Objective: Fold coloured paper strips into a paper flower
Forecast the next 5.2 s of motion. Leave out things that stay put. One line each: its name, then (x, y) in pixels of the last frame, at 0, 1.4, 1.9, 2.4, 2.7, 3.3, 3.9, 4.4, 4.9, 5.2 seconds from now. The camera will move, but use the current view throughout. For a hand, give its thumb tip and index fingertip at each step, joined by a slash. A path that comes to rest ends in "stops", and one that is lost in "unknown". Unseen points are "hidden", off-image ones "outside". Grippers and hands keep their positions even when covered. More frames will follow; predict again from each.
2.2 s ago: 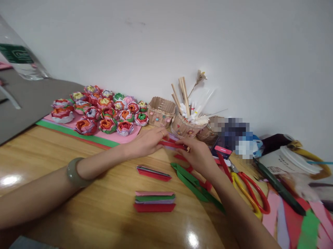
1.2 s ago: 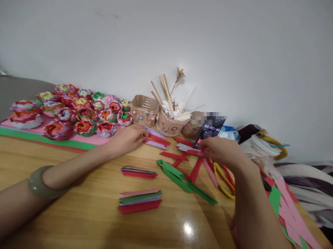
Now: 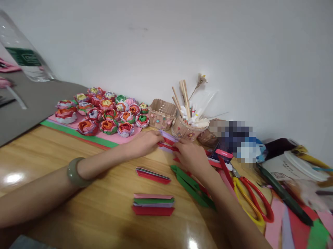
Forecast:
pink folded paper strip: (227, 182) (227, 182) (227, 182) (231, 186) (239, 191) (174, 137) (156, 119) (157, 124) (161, 126) (168, 137)
green folded paper strip: (185, 177) (185, 177) (185, 177) (185, 177) (185, 177) (185, 177) (185, 177) (185, 177) (175, 179) (186, 147)
red folded paper strip: hidden hidden hidden hidden (256, 189) (233, 188) stops
left hand: (157, 143)/(163, 144) (161, 138)/(165, 131) (164, 136)/(164, 136) (165, 135)/(167, 136) (168, 136)/(171, 137) (181, 144)/(179, 146) (164, 117)/(167, 117) (165, 120)/(169, 122) (168, 126)/(169, 127) (176, 137)/(175, 138)
right hand: (177, 151)/(175, 149) (199, 151)/(196, 154) (235, 163)/(229, 166) (235, 194)/(236, 198) (244, 196)/(251, 211) (175, 150)/(174, 154) (168, 147)/(164, 147) (200, 164)/(198, 169) (189, 174)/(187, 179) (186, 150)/(186, 155)

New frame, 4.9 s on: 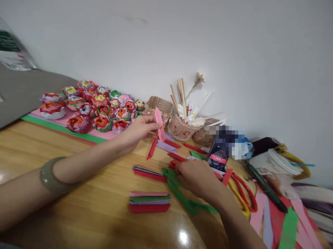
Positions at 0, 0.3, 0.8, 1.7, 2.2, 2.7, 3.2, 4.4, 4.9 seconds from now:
pink folded paper strip: (160, 124) (167, 135) (171, 136) hidden hidden hidden hidden hidden hidden
green folded paper strip: (172, 176) (184, 146) (186, 139) (174, 141) (163, 121) (165, 127) hidden hidden hidden
lilac folded paper strip: (166, 147) hidden hidden hidden (165, 145) (182, 125) (171, 133) (171, 134) (168, 130)
left hand: (166, 124)/(167, 125) (174, 135)/(173, 136) (180, 139)/(179, 139) (182, 143)/(178, 147) (171, 124)/(169, 125) (172, 129)/(170, 131) (177, 138)/(178, 138) (176, 140)/(179, 138) (172, 133)/(176, 128)
right hand: (185, 171)/(182, 176) (184, 148)/(183, 153) (183, 141)/(182, 141) (176, 141)/(177, 144) (171, 149)/(169, 146) (186, 133)/(183, 132) (176, 139)/(175, 140) (177, 140)/(171, 136) (189, 155)/(187, 156)

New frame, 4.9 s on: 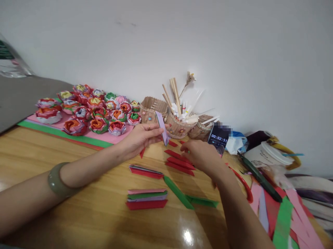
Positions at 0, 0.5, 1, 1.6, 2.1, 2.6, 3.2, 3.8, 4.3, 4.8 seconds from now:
red folded paper strip: (177, 156) (172, 131) (163, 131) (163, 125) (167, 125) (164, 128) (167, 155) (156, 156) (149, 159) (148, 164)
left hand: (166, 130)/(170, 126) (168, 135)/(171, 134) (170, 136)/(170, 138) (164, 127)/(164, 118) (162, 126)/(165, 124) (162, 128)/(168, 128) (142, 175)/(144, 176) (141, 169)/(147, 169) (138, 176)/(143, 173) (139, 178)/(141, 176)
right hand: (185, 152)/(183, 152) (175, 136)/(173, 138) (164, 143)/(163, 141) (179, 132)/(171, 127) (184, 131)/(173, 127) (180, 135)/(169, 129) (177, 157)/(170, 156) (164, 158)/(159, 155) (159, 162)/(153, 161) (155, 166)/(150, 166)

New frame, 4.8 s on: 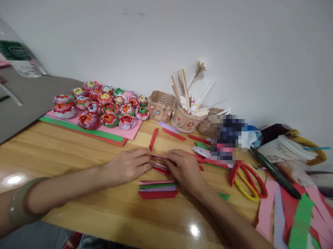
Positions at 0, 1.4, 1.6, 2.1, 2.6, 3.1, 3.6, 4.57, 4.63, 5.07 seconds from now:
thin stack of folded strips: (159, 166) (154, 156) (155, 153) (155, 154) (156, 155) (156, 155) (161, 156) (156, 157) stops
wide stack of folded strips: (158, 190) (158, 190) (158, 190) (158, 190) (158, 190) (158, 190) (158, 190) (158, 190) (158, 190) (160, 202)
red folded paper strip: (153, 139) (153, 139) (144, 137) stops
left hand: (151, 169)/(152, 168) (149, 156)/(155, 148) (147, 155)/(150, 149) (149, 156)/(150, 148) (152, 158)/(155, 145) (153, 155)/(158, 156) (152, 155)/(156, 159) (147, 159)/(148, 146) (147, 159)/(148, 146) (156, 210)/(164, 190)
right hand: (165, 160)/(160, 159) (167, 161)/(159, 153) (171, 158)/(162, 152) (171, 162)/(161, 150) (168, 164)/(159, 152) (170, 161)/(159, 153) (167, 158)/(163, 152) (171, 160)/(166, 151) stops

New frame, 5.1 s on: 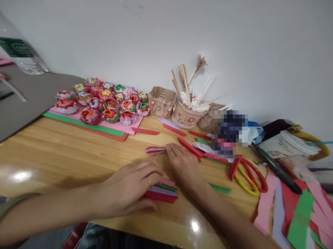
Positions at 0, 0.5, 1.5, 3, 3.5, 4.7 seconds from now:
thin stack of folded strips: (157, 150) (158, 149) (158, 150) (163, 160) (154, 156) (154, 155)
wide stack of folded strips: (160, 191) (161, 189) (162, 171) (163, 162) (154, 158) (154, 157)
left hand: (156, 200)/(165, 182) (155, 192)/(161, 182) (154, 168)/(159, 174) (154, 160)/(157, 159) (155, 157)/(157, 145) (157, 169)/(150, 139)

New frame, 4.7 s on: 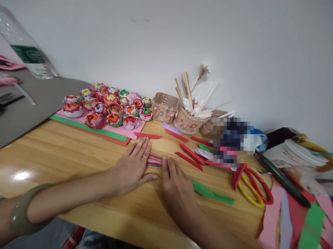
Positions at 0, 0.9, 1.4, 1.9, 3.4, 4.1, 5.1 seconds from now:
thin stack of folded strips: (155, 161) (159, 169) (159, 160) (173, 154) (185, 137) (185, 139) (177, 137)
left hand: (158, 175)/(151, 144) (161, 172)/(164, 157) (160, 160)/(161, 163) unknown
right hand: (168, 173)/(163, 159) (168, 173)/(163, 162) (171, 169)/(161, 158) (183, 141)/(180, 149) (187, 130)/(189, 136) (191, 124)/(188, 133) (191, 126)/(186, 130)

